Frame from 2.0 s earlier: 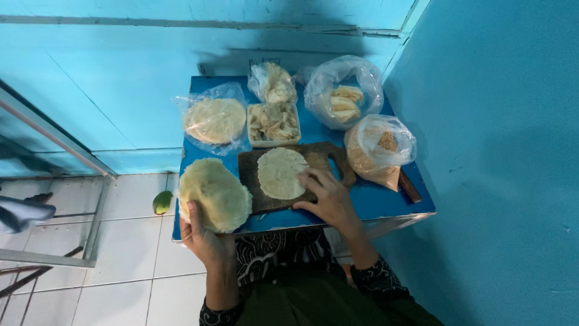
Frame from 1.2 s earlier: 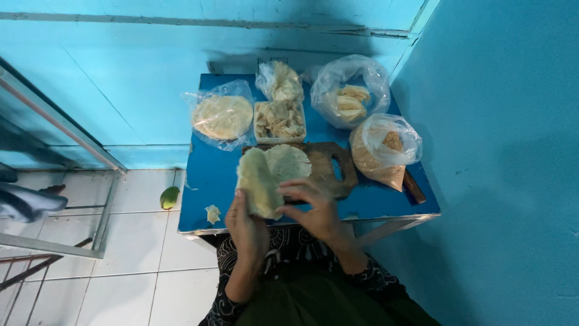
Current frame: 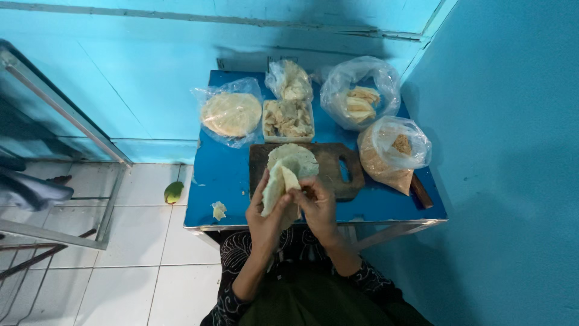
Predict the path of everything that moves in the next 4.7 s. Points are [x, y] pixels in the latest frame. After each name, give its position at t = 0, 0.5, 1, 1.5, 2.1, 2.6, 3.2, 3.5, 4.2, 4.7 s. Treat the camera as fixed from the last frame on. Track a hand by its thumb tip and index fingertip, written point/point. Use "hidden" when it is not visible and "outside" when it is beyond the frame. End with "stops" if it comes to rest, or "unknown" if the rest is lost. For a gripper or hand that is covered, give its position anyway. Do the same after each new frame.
stack of round pastry wrappers: [274, 190] [271, 192] [195, 202] [206, 202] [226, 199] [235, 186] stops
thin round pastry wrapper: [290, 181] [303, 184] [351, 159] [291, 161] [293, 166] [292, 160] [315, 166] [320, 164] [294, 163] [294, 164]
left hand: [286, 197]/[268, 174] [264, 197]/[267, 187] [180, 212]/[180, 195] [191, 210]/[191, 195] [199, 204]/[210, 190] [219, 176]/[207, 162] [258, 186]/[260, 169] [257, 192]/[255, 177] [229, 198]/[225, 189] [228, 201]/[225, 192]
right hand: [294, 191]/[294, 188] [299, 182]/[300, 170] [367, 151]/[366, 146] [301, 181]/[295, 176] [298, 196]/[295, 184] [303, 170]/[305, 167] [340, 138]/[334, 138] [345, 137]/[341, 135] [292, 169]/[292, 164] [290, 189]/[283, 181]

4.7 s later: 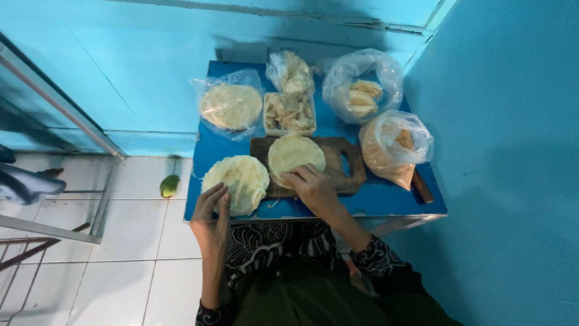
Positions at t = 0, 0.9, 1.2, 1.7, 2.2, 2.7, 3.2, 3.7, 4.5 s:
stack of round pastry wrappers: [235, 185] [234, 182] [234, 184] [270, 191] [282, 196] [282, 191] [282, 193] [289, 195] [288, 207]
left hand: [228, 195]/[225, 186] [203, 202]/[198, 191] [207, 203]/[229, 187] [260, 216]/[262, 194] [294, 225]/[287, 191] [290, 218]/[279, 189] [286, 215]/[284, 194] [286, 217]/[290, 203] [273, 211]/[282, 207]
right hand: [290, 183]/[283, 175] [250, 194]/[239, 189] [262, 196]/[255, 188] [274, 223]/[279, 199] [289, 212]/[292, 199] [295, 203]/[290, 200] [295, 204]/[291, 203] [296, 215]/[296, 209] [303, 214]/[304, 216]

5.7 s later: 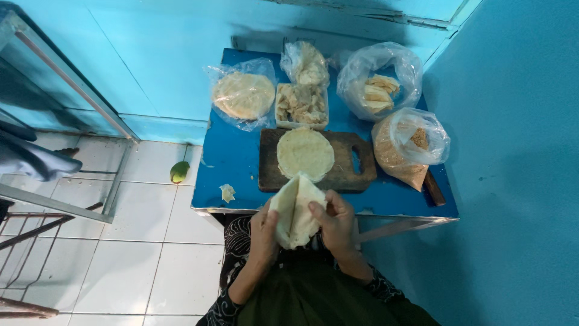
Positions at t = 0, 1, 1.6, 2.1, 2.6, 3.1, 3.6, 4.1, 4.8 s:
stack of round pastry wrappers: [297, 210] [299, 210] [275, 197] [295, 202] [290, 197] [299, 186] [301, 187] [300, 190] [289, 200]
left hand: [274, 210]/[284, 197] [285, 212]/[289, 201] [253, 199]/[266, 187] [224, 191]/[263, 177] [271, 197]/[275, 190] [293, 211]/[298, 197] [293, 211]/[298, 198] [291, 216]/[296, 197] [288, 211]/[282, 202]
right hand: [311, 205]/[314, 206] [321, 196]/[318, 186] [299, 237]/[300, 214] [323, 195]/[318, 182] [310, 180]/[316, 167] [302, 203]/[305, 193] [304, 201]/[304, 195] [306, 197]/[303, 198] [299, 200]/[298, 190]

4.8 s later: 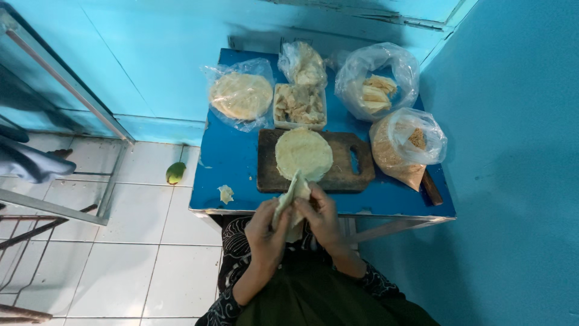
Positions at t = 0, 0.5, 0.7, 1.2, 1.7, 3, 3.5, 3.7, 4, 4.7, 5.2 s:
stack of round pastry wrappers: [288, 201] [250, 196] [221, 193] [237, 183] stops
thin round pastry wrapper: [300, 201] [306, 200] [346, 194] [339, 180] [280, 197] [286, 198] [287, 198] [294, 202] [296, 201] [293, 196] [296, 191]
left hand: [287, 212]/[281, 203] [231, 200]/[234, 187] [204, 202]/[203, 190] [264, 179]/[263, 159] [231, 184]/[277, 170] [280, 198]/[284, 188] [285, 204]/[284, 194] [284, 203]/[276, 186] [291, 207]/[276, 180] [272, 195]/[267, 180] [272, 191]/[260, 172]
right hand: [298, 201]/[296, 191] [333, 190]/[329, 186] [367, 180]/[364, 172] [344, 177]/[342, 169] [322, 183]/[320, 168] [298, 195]/[299, 187] [297, 204]/[296, 193] [309, 194]/[308, 191] [309, 196]/[308, 194] [312, 181]/[310, 181] [331, 177]/[325, 178]

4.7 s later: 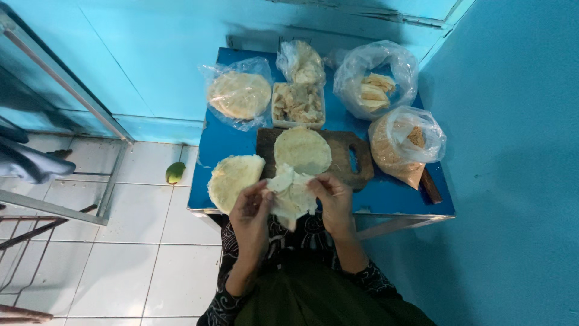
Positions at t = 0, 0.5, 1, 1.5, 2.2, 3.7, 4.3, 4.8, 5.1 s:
thin round pastry wrapper: [292, 195] [295, 190] [292, 192] [315, 195] [308, 206] [331, 182] [300, 150] stops
thin round pastry wrapper: hidden hidden hidden hidden hidden [273, 190] [233, 198] stops
left hand: [271, 194]/[266, 179] [271, 190]/[259, 171] [257, 193]/[251, 182] [290, 202]/[282, 173] [293, 204]/[296, 192] [239, 186]/[245, 188] [202, 196]/[211, 194] stops
right hand: [311, 180]/[309, 180] [330, 176]/[324, 177] [329, 182]/[326, 175] [333, 189]/[336, 177] [305, 207]/[304, 178] [357, 173]/[362, 163] [304, 162]/[291, 140] [317, 170]/[309, 166] [314, 176]/[307, 173]

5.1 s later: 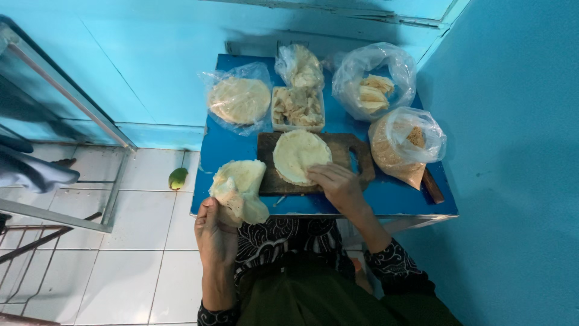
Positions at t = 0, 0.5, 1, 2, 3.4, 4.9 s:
stack of round pastry wrappers: [242, 177] [242, 177] [242, 177] [242, 177] [276, 176] [297, 181]
thin round pastry wrapper: [239, 201] [297, 185] [300, 157] [306, 154] stops
left hand: [209, 201]/[217, 199] [267, 167]/[274, 169] [285, 136]/[285, 133] [275, 190]/[277, 175] [228, 180]/[271, 163] [297, 207]/[286, 175]
right hand: [315, 179]/[309, 176] [308, 187]/[300, 161] [310, 145]/[311, 127] [287, 172]/[286, 160] [291, 212]/[283, 192] [294, 201]/[293, 199]

